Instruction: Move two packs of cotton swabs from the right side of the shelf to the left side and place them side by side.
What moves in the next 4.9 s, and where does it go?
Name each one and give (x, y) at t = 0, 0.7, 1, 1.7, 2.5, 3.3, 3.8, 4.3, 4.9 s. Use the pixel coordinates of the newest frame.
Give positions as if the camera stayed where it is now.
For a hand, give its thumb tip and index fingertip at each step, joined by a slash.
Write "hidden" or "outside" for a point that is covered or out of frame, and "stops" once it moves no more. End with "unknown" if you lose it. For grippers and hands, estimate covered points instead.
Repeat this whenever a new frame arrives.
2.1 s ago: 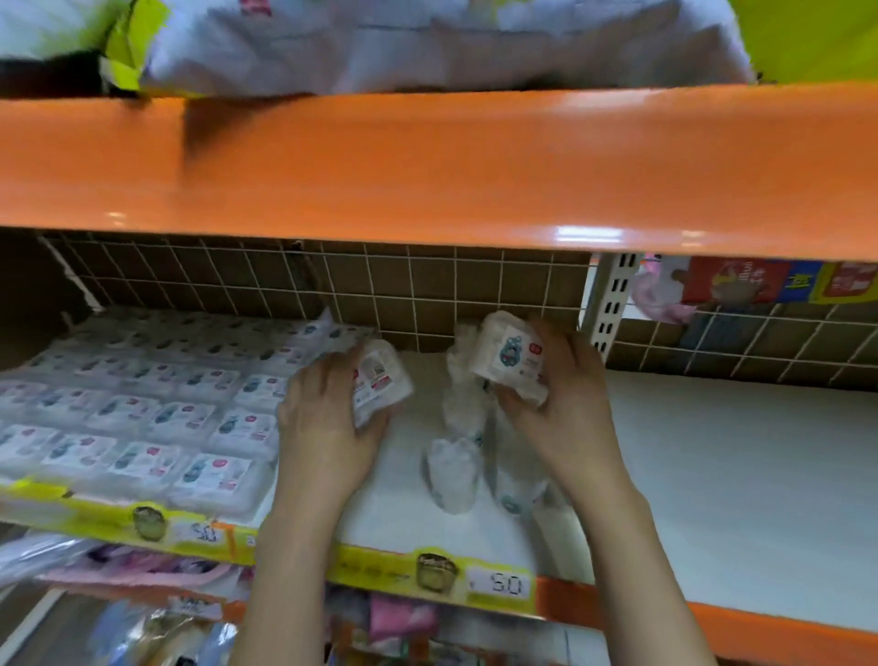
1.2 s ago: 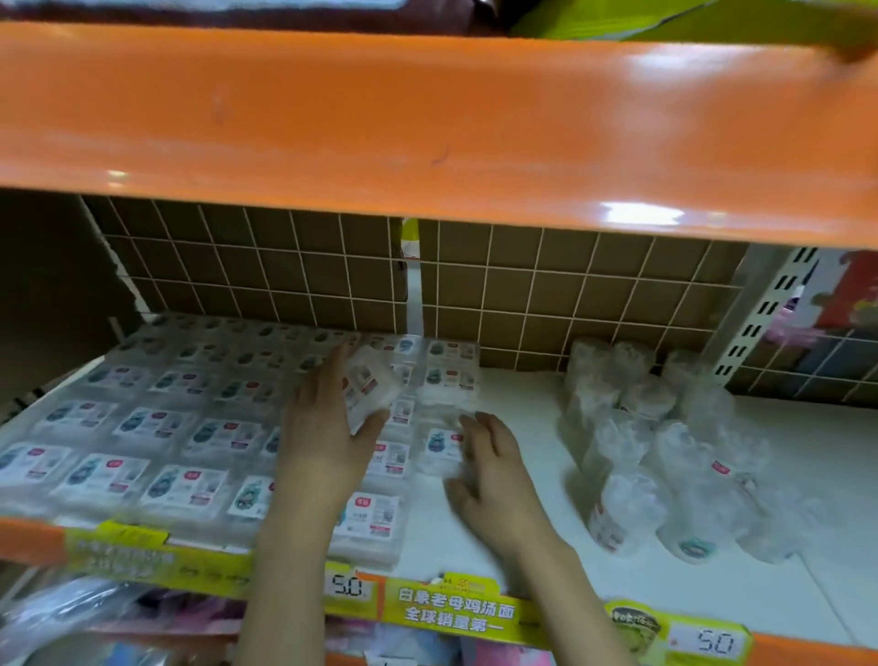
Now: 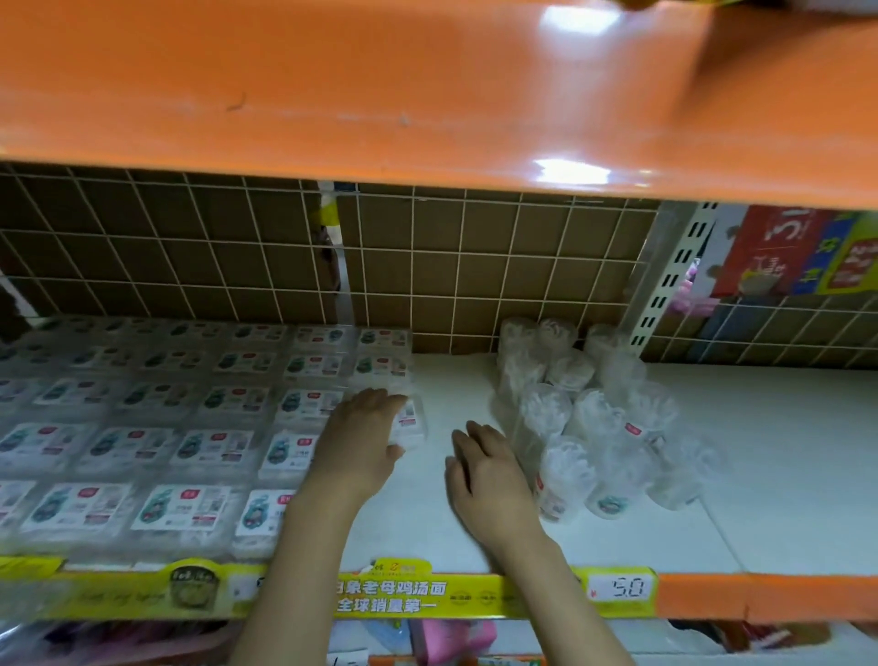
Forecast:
clear rectangular cotton swab box: (402, 419) (390, 409) stops
left hand: (404, 428)/(408, 374) (376, 422)/(364, 359) (370, 436)/(354, 390) (834, 443)/(783, 420) (796, 453)/(767, 431) outside outside outside outside
right hand: (455, 455)/(457, 434) (455, 457)/(455, 434) (442, 451)/(441, 420) outside outside/(871, 464) outside outside outside outside

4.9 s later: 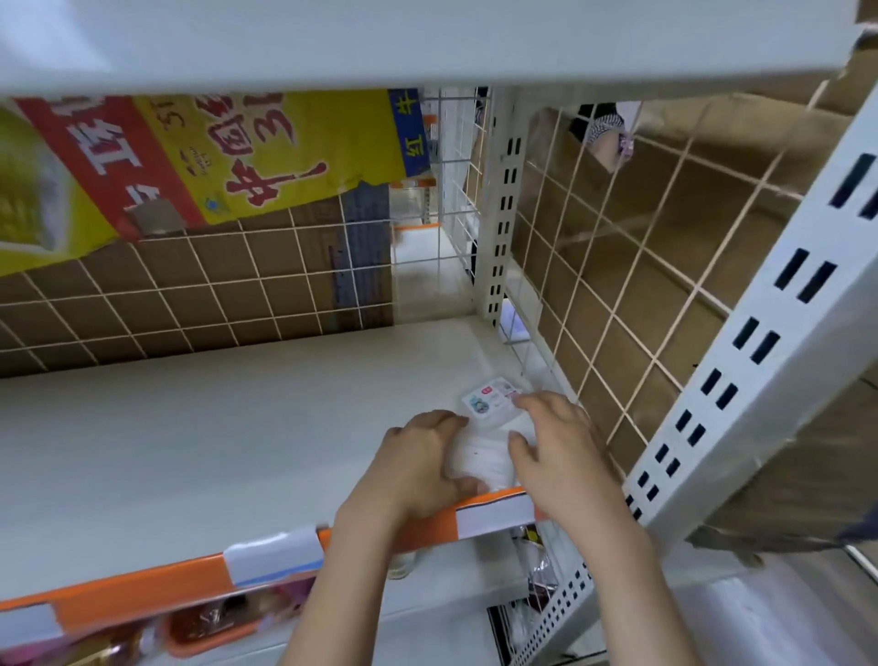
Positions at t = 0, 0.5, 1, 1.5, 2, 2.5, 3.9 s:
clear rectangular cotton swab box: (494, 401) (477, 401) (464, 404) (285, 422) (64, 477) outside outside
clear rectangular cotton swab box: (481, 456) (357, 433) (272, 436) (97, 456) outside outside outside
left hand: (482, 477)/(470, 406) (379, 459)/(333, 401) (289, 461)/(241, 413) (120, 474)/(84, 437) outside outside outside
right hand: (516, 426)/(513, 388) (490, 422)/(484, 367) (464, 413)/(455, 367) (245, 451)/(262, 383) outside/(15, 432) outside outside

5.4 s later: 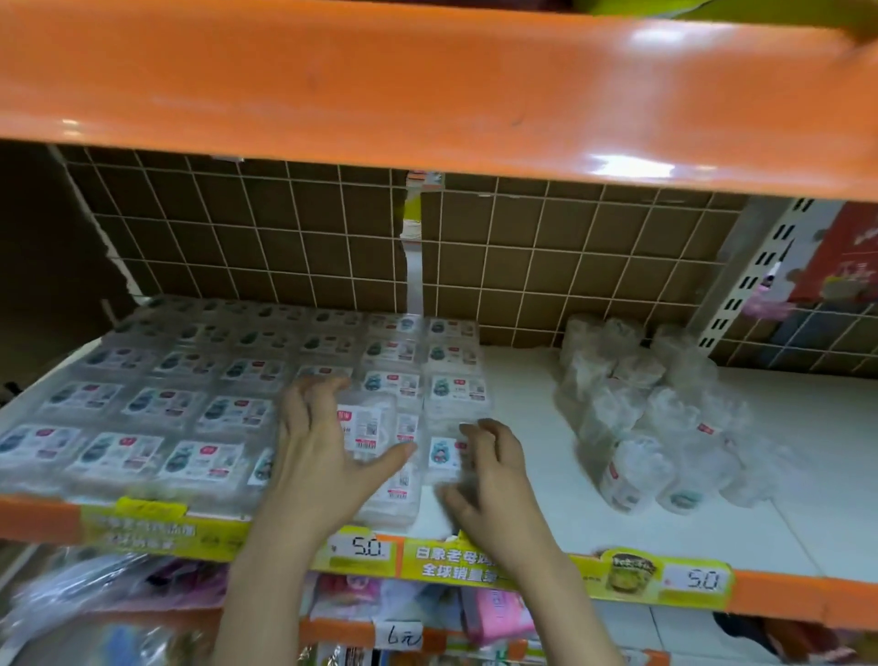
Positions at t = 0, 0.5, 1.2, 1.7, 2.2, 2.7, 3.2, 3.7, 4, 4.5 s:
clear rectangular cotton swab box: (359, 427) (407, 413) (479, 444) (478, 436) stops
left hand: (408, 452)/(345, 380) (444, 430)/(404, 367) (518, 463)/(469, 434) (517, 429)/(475, 380) (466, 404)/(441, 366) (298, 354)/(297, 333) (255, 366)/(251, 328) (250, 367)/(250, 331) (233, 349)/(234, 333) (170, 333)/(158, 330)
right hand: (440, 486)/(457, 421) (481, 481)/(480, 449) (542, 468)/(540, 467) (540, 480)/(541, 477) (521, 435)/(510, 404) (368, 360)/(408, 331) (331, 362)/(367, 334) (308, 365)/(339, 336) (317, 357)/(343, 331) (412, 362)/(435, 336)

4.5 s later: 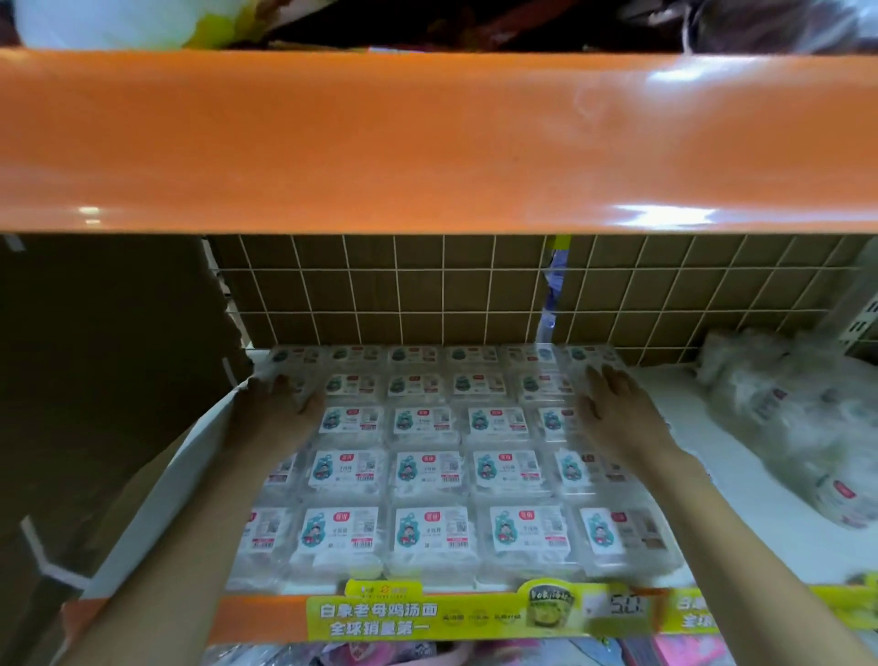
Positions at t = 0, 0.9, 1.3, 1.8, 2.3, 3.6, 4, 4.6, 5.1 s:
left hand: (316, 388)/(290, 385) (315, 394)/(291, 378) (318, 414)/(279, 397) (318, 417)/(279, 397) (314, 417)/(273, 398) (351, 587)/(317, 445) (321, 586)/(312, 449) (478, 610)/(451, 454) (507, 588)/(483, 461)
right hand: (583, 394)/(591, 365) (582, 395)/(592, 367) (585, 420)/(621, 396) (589, 419)/(623, 397) (600, 423)/(621, 407) (488, 479)/(520, 437) (453, 489)/(484, 441) (576, 529)/(608, 492) (580, 531)/(584, 484)

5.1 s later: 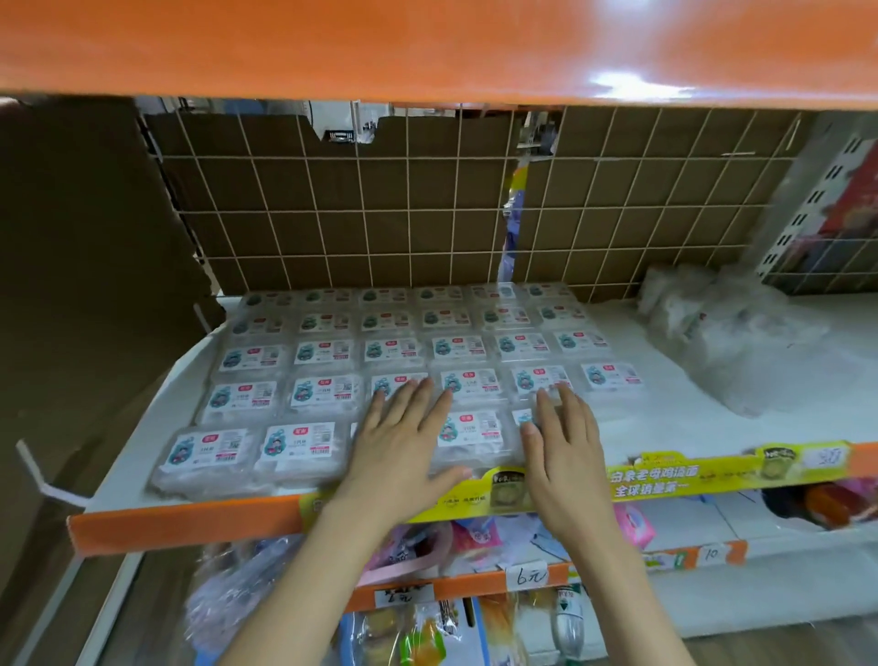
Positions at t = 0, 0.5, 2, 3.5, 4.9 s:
left hand: (473, 467)/(451, 375) (486, 466)/(462, 376) (296, 492)/(250, 383) (291, 465)/(249, 374) (440, 461)/(423, 365)
right hand: (533, 422)/(538, 392) (558, 428)/(559, 397) (331, 470)/(346, 408) (316, 473)/(339, 417) (468, 464)/(467, 402)

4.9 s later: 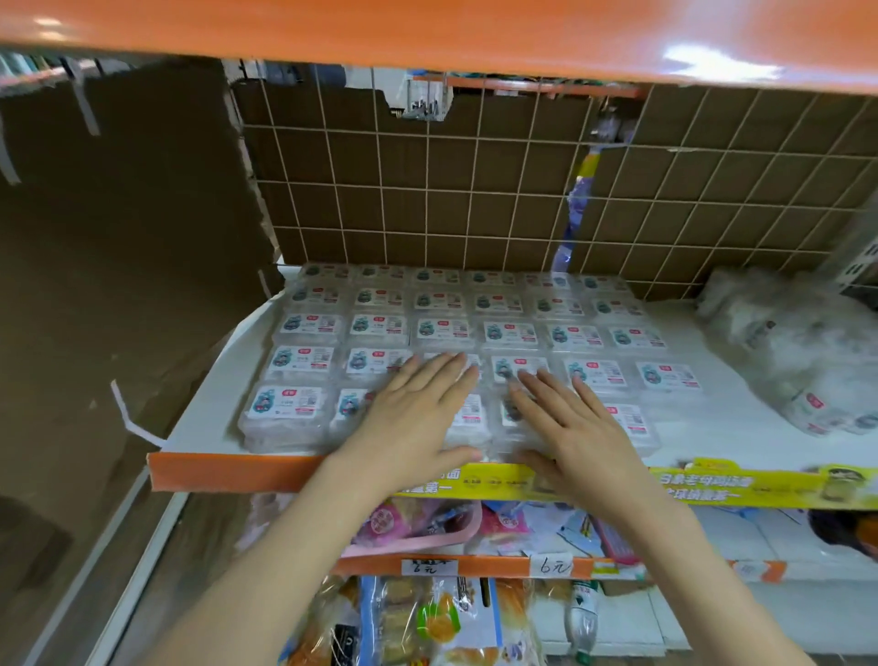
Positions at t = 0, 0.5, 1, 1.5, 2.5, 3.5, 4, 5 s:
left hand: (491, 441)/(480, 347) (540, 457)/(509, 401) (606, 454)/(589, 364) (657, 453)/(629, 353) (686, 397)/(665, 330) (660, 350)/(623, 318) (647, 351)/(624, 316) (637, 341)/(617, 310)
right hand: (516, 448)/(517, 388) (589, 447)/(591, 389) (615, 440)/(609, 383) (674, 415)/(691, 361) (687, 419)/(684, 402) (673, 375)/(659, 345) (674, 376)/(664, 345) (671, 374)/(654, 345)

